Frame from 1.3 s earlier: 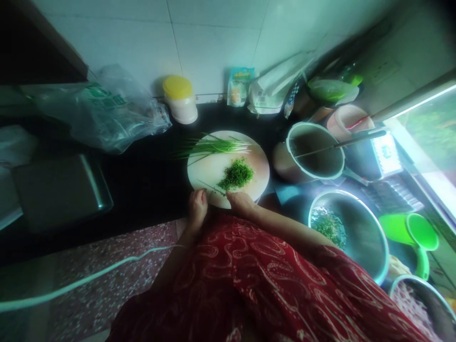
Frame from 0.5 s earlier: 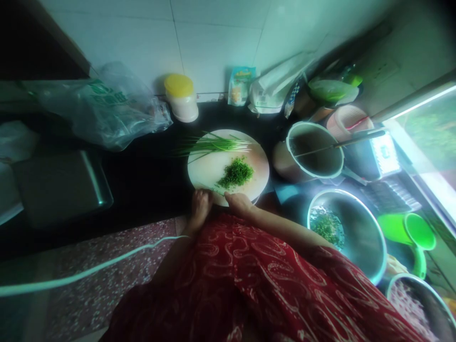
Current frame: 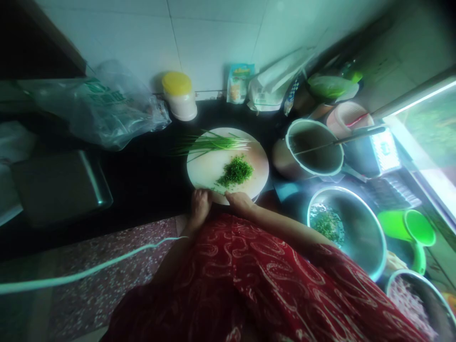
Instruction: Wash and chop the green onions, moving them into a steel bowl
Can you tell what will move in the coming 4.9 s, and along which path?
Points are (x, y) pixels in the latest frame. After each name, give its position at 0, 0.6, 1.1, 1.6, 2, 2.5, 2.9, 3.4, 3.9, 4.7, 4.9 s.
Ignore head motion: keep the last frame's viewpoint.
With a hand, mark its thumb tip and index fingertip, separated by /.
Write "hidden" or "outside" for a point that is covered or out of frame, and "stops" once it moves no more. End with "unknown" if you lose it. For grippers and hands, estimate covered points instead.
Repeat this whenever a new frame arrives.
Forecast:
metal cleaver: (213, 189) (212, 191) (217, 184) (215, 190) (218, 190) (221, 187) (222, 183) (217, 186) (226, 185) (235, 190) (236, 187)
pile of chopped green onions: (237, 171) (237, 171) (237, 171) (237, 171) (237, 171) (237, 171) (237, 171) (237, 171) (237, 171) (244, 165) (245, 163)
left hand: (210, 193)/(211, 195) (196, 195)/(199, 194) (211, 195)/(213, 191) (208, 196)/(210, 198) (205, 196)/(206, 196) (202, 195)/(204, 194) (203, 192)/(204, 190) (204, 192)/(205, 194) (197, 191)/(200, 187) (243, 185)/(249, 173) (244, 178)/(249, 167)
right hand: (229, 203)/(226, 198) (231, 203)/(226, 199) (233, 195)/(231, 194) (234, 199)/(229, 196) (236, 198)/(232, 196) (238, 196)/(236, 194) (240, 195)/(236, 193) (235, 196)/(234, 196) (241, 192)/(237, 190) (255, 182)/(254, 184) (253, 182)/(253, 184)

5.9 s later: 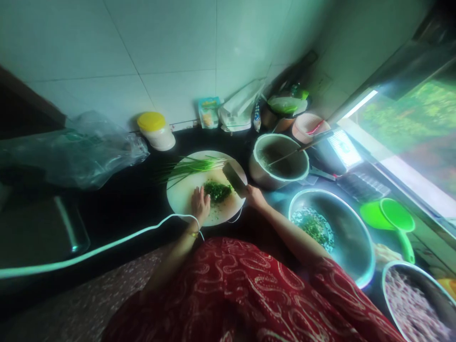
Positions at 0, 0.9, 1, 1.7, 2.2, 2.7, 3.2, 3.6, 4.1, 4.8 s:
metal cleaver: (234, 179) (216, 194) (213, 192) (276, 175) (364, 239) (372, 247) (375, 273) (393, 278) (348, 248) (373, 255)
pile of chopped green onions: (217, 191) (212, 185) (209, 184) (265, 166) (320, 231) (314, 231) stops
left hand: (208, 196)/(203, 187) (217, 185)/(211, 179) (214, 185)/(209, 178) (279, 178)/(276, 164) (326, 223)/(328, 218) (336, 224)/(332, 224) (356, 228)/(351, 226) (356, 229)/(351, 227) unknown
right hand: (245, 192)/(243, 194) (217, 201)/(216, 204) (214, 202)/(214, 205) (263, 197)/(261, 201) (349, 254)/(349, 253) (371, 268)/(369, 261) (386, 304)/(378, 295) (397, 305)/(389, 301) (361, 273)/(349, 266) (375, 275)/(366, 270)

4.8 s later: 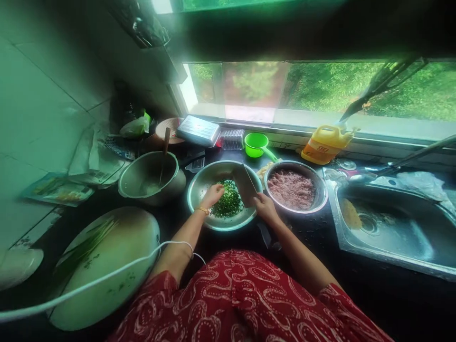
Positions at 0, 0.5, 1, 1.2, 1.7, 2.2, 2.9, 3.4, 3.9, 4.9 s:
metal cleaver: (246, 186) (234, 190) (254, 189) (268, 177) (173, 225) (128, 248) (95, 274) (129, 239) (100, 278) (224, 187)
left hand: (221, 184)/(225, 186) (201, 179)/(204, 173) (223, 187)/(226, 183) (223, 194)/(225, 186) (98, 265)/(104, 256) (108, 267)/(115, 257) (63, 307)/(76, 294) (97, 281)/(101, 270) (110, 275)/(95, 276) (186, 207)/(191, 200)
right hand: (253, 198)/(251, 198) (254, 196)/(246, 193) (277, 198)/(269, 194) (278, 199)/(275, 193) (191, 230)/(190, 229) (142, 252)/(148, 254) (117, 258)/(121, 260) (142, 242)/(144, 242) (115, 281)/(115, 281) (228, 206)/(233, 208)

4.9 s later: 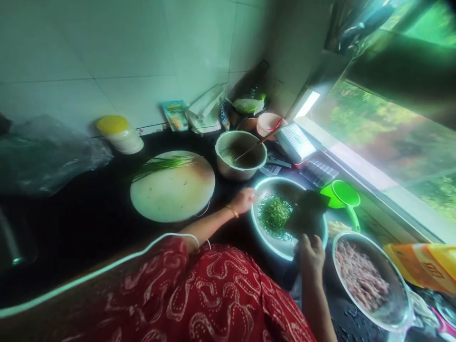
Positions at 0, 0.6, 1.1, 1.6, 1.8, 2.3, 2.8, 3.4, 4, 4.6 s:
metal cleaver: (308, 215) (198, 190) (184, 181) (304, 213) (346, 233) (272, 202) (202, 182) (186, 177) stops
bunch of long green onions: (162, 164) (162, 164) (162, 164) (162, 164) (162, 164) (163, 165) (167, 179) (165, 198) (166, 194) (166, 194)
left hand: (252, 198)/(259, 195) (177, 190)/(171, 180) (185, 188)/(180, 175) (285, 205)/(286, 189) (294, 205)/(298, 200) (194, 173)/(198, 165) (175, 176)/(175, 173) (175, 188)/(174, 180) (176, 181)/(178, 178) (179, 176)/(180, 174)
right hand: (301, 234)/(301, 239) (201, 200)/(201, 200) (187, 195)/(189, 195) (298, 234)/(298, 234) (336, 257)/(332, 254) (271, 226)/(270, 223) (209, 196)/(208, 201) (199, 185)/(198, 186) stops

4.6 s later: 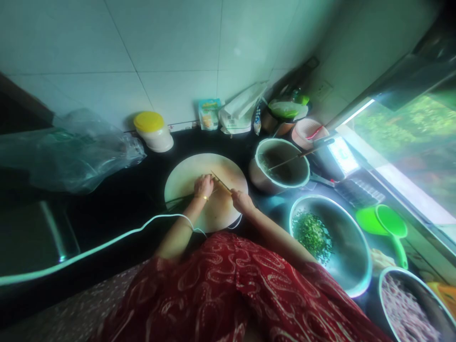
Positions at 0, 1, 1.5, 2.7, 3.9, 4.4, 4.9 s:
metal cleaver: (222, 182) (214, 180) (214, 178) (209, 177) (211, 178) (209, 181) (209, 182)
left hand: (212, 181)/(212, 178) (213, 186)/(215, 186) (214, 185)/(216, 185) (214, 186)/(214, 188) stops
right hand: (233, 196)/(231, 194) (229, 195)/(225, 191) (225, 194)/(222, 191) (224, 191)/(221, 189) (225, 192)/(221, 189) (222, 194)/(219, 193) (223, 195)/(220, 193)

